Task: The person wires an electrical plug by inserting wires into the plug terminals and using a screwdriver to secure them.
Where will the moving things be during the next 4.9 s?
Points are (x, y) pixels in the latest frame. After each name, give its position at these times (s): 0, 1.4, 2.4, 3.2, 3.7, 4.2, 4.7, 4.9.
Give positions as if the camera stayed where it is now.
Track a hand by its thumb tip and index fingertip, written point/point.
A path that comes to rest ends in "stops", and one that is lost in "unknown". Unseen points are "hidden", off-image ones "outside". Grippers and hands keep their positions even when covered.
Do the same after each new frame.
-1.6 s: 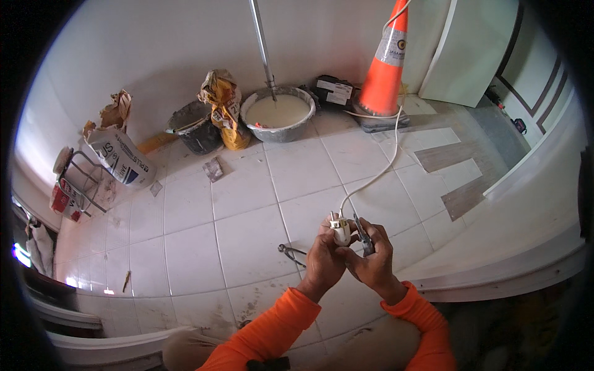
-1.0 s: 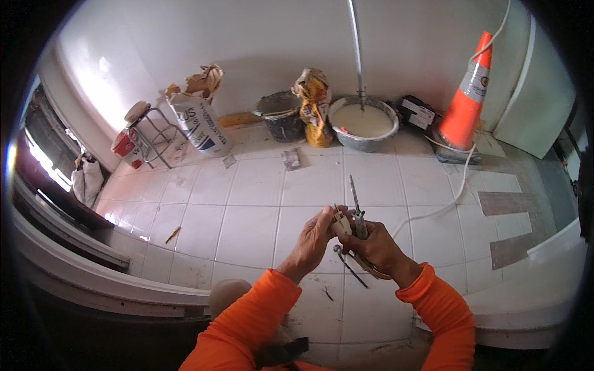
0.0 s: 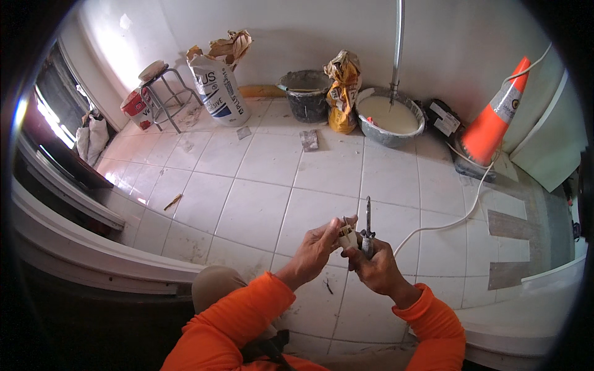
white electrical plug: (348, 237) (362, 226) (389, 246) (391, 247) (391, 247) (391, 249) stops
grey-handled screwdriver: (368, 235) (415, 232) (428, 234) (426, 231) stops
white power cable: (455, 224) (462, 220) (459, 211) (470, 216) stops
left hand: (334, 218)/(353, 219) (361, 236)/(373, 235) (384, 252)/(393, 240) (386, 252)/(395, 256) (388, 254)/(395, 245) (385, 261)/(390, 247) (379, 253)/(391, 246) (388, 267)/(395, 248)
right hand: (347, 250)/(347, 255) (393, 232)/(389, 224) (409, 231)/(396, 235) (402, 233)/(399, 237) (404, 230)/(399, 236) (409, 227)/(405, 234) (406, 230)/(401, 237) (406, 230)/(401, 238)

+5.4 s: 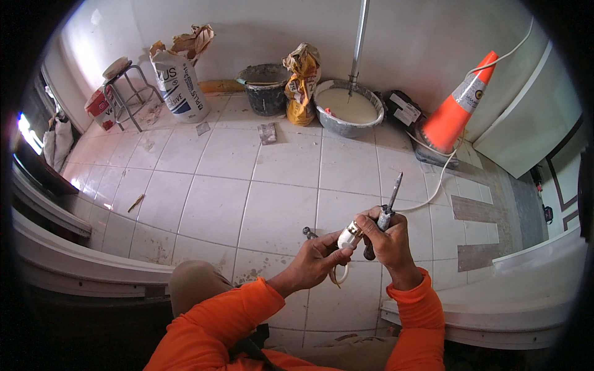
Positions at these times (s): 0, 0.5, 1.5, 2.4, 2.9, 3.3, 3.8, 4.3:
white electrical plug: (350, 237) (351, 237) (352, 235) (351, 234) (350, 235) (350, 236) (349, 244) (343, 251)
grey-handled screwdriver: (385, 214) (387, 212) (387, 212) (382, 213) (382, 211) (384, 214) (385, 227) (379, 248)
white power cable: (430, 200) (429, 200) (430, 200) (429, 199) (428, 198) (427, 198) (424, 199) (412, 202)
left hand: (351, 251)/(353, 235) (353, 253)/(352, 234) (345, 245)/(354, 238) (347, 244)/(353, 237) (348, 248)/(352, 235) (347, 249)/(350, 234) (340, 255)/(354, 238) (335, 263)/(355, 243)
right hand: (361, 217)/(357, 223) (363, 215)/(359, 223) (363, 215)/(360, 223) (361, 213)/(357, 223) (360, 213)/(357, 222) (360, 214)/(357, 223) (360, 224)/(358, 228) (350, 238)/(356, 238)

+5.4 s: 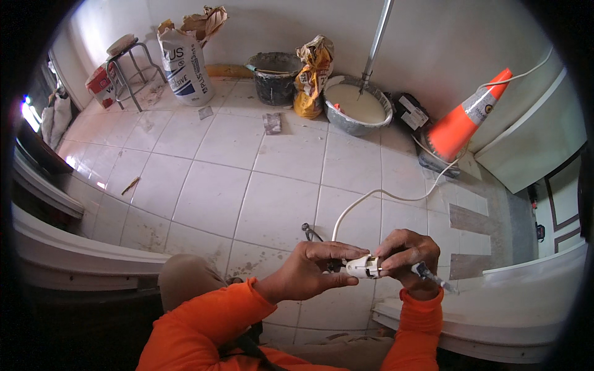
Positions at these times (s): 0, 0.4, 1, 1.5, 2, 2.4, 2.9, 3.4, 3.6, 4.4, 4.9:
white electrical plug: (364, 267) (368, 274) (369, 276) (369, 279) (371, 282) (370, 284) (369, 284) (367, 268) (369, 266) (365, 260) (353, 247)
grey-handled screwdriver: (422, 271) (424, 292) (428, 291) (429, 294) (430, 297) (431, 298) (431, 298) (422, 277) (420, 272) (413, 258) (399, 235)
white power cable: (408, 199) (411, 195) (412, 198) (413, 201) (415, 203) (413, 202) (413, 202) (414, 204) (415, 206) (421, 208) (433, 210)
left hand: (354, 282)/(364, 258) (353, 289)/(366, 267) (355, 293)/(367, 270) (356, 298)/(368, 273) (357, 299)/(369, 275) (356, 299)/(370, 277) (356, 300)/(372, 274) (359, 284)/(368, 256) (358, 281)/(366, 255) (358, 273)/(362, 253) (345, 259)/(351, 247)

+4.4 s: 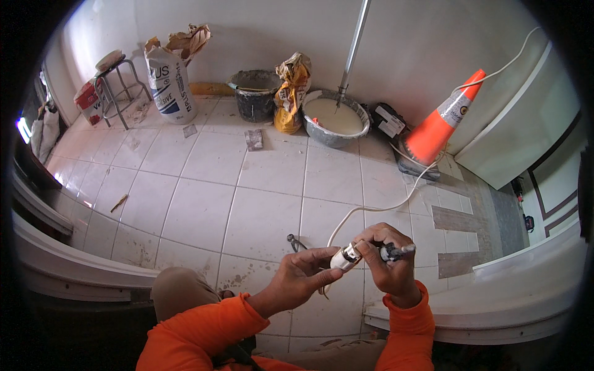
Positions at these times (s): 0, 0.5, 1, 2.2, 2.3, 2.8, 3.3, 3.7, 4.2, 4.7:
white electrical plug: (346, 259) (335, 249) (314, 244) (314, 244) (313, 244) (313, 243) (313, 244) (316, 247) stops
grey-handled screwdriver: (392, 252) (376, 233) (342, 227) (334, 227) (335, 226) (334, 229) (338, 231) (345, 232) (352, 232) (352, 236)
white power cable: (395, 207) (409, 208) (401, 209) (400, 211) stops
left hand: (341, 272)/(344, 253) (328, 260)/(334, 250) (312, 254)/(315, 243) (305, 251)/(315, 250) (305, 249)/(316, 249) (307, 253)/(316, 245) (311, 254)/(315, 244) (314, 258)/(315, 249) (319, 259)/(318, 247) (319, 260)/(316, 247)
right hand: (360, 244)/(365, 243) (348, 242)/(347, 236) (321, 240)/(319, 230) (318, 236)/(316, 227) (319, 237)/(316, 227) (318, 238)/(316, 226) (320, 239)/(317, 226) (322, 245)/(321, 230) (328, 247)/(326, 234) (328, 249)/(325, 234)

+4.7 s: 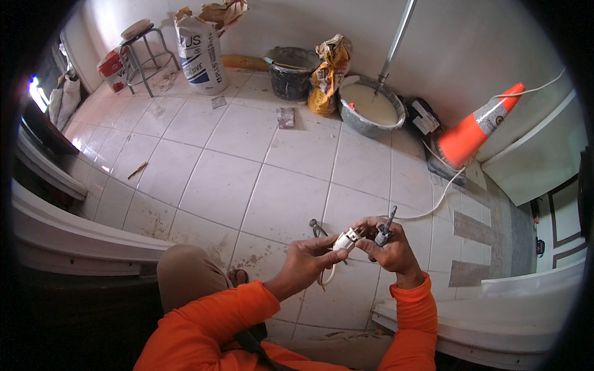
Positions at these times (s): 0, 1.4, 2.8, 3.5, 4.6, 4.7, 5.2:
white electrical plug: (347, 240) (363, 262) (361, 277) (357, 282) (356, 286) (356, 286) (359, 277)
grey-handled screwdriver: (383, 234) (405, 266) (408, 302) (403, 313) (407, 319) (407, 318) (412, 301)
white power cable: (430, 212) (413, 209) (400, 188) (406, 192) (400, 188) (400, 188) (401, 193)
left hand: (346, 255)/(343, 239) (350, 266)/(358, 259) (346, 290)/(360, 268) (340, 293)/(355, 273) (340, 297)/(355, 275) (341, 297)/(354, 275) (343, 290)/(356, 269)
right hand: (357, 244)/(356, 228) (371, 271)/(378, 254) (376, 293)/(377, 286) (374, 301)/(376, 291) (376, 309)/(375, 303) (374, 305)/(373, 301) (380, 290)/(380, 281)

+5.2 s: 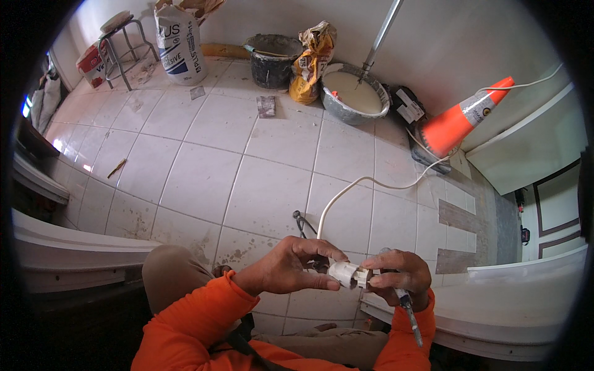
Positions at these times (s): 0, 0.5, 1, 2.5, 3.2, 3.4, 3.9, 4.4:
white electrical plug: (350, 275) (353, 262) stops
grey-handled screwdriver: (405, 299) (402, 273) (403, 272) (404, 277) (398, 274) (398, 274) (396, 272) (399, 277)
left hand: (334, 289)/(346, 266) (339, 278)/(349, 257) (339, 276)/(347, 249) (339, 273)/(348, 254) (341, 278)/(347, 256) stops
right hand: (372, 288)/(372, 279) (364, 271)/(376, 253) (363, 271)/(376, 257) (367, 275)/(376, 257) (361, 276)/(371, 254) (361, 276)/(370, 254) (358, 273)/(366, 254) (361, 275)/(370, 259)

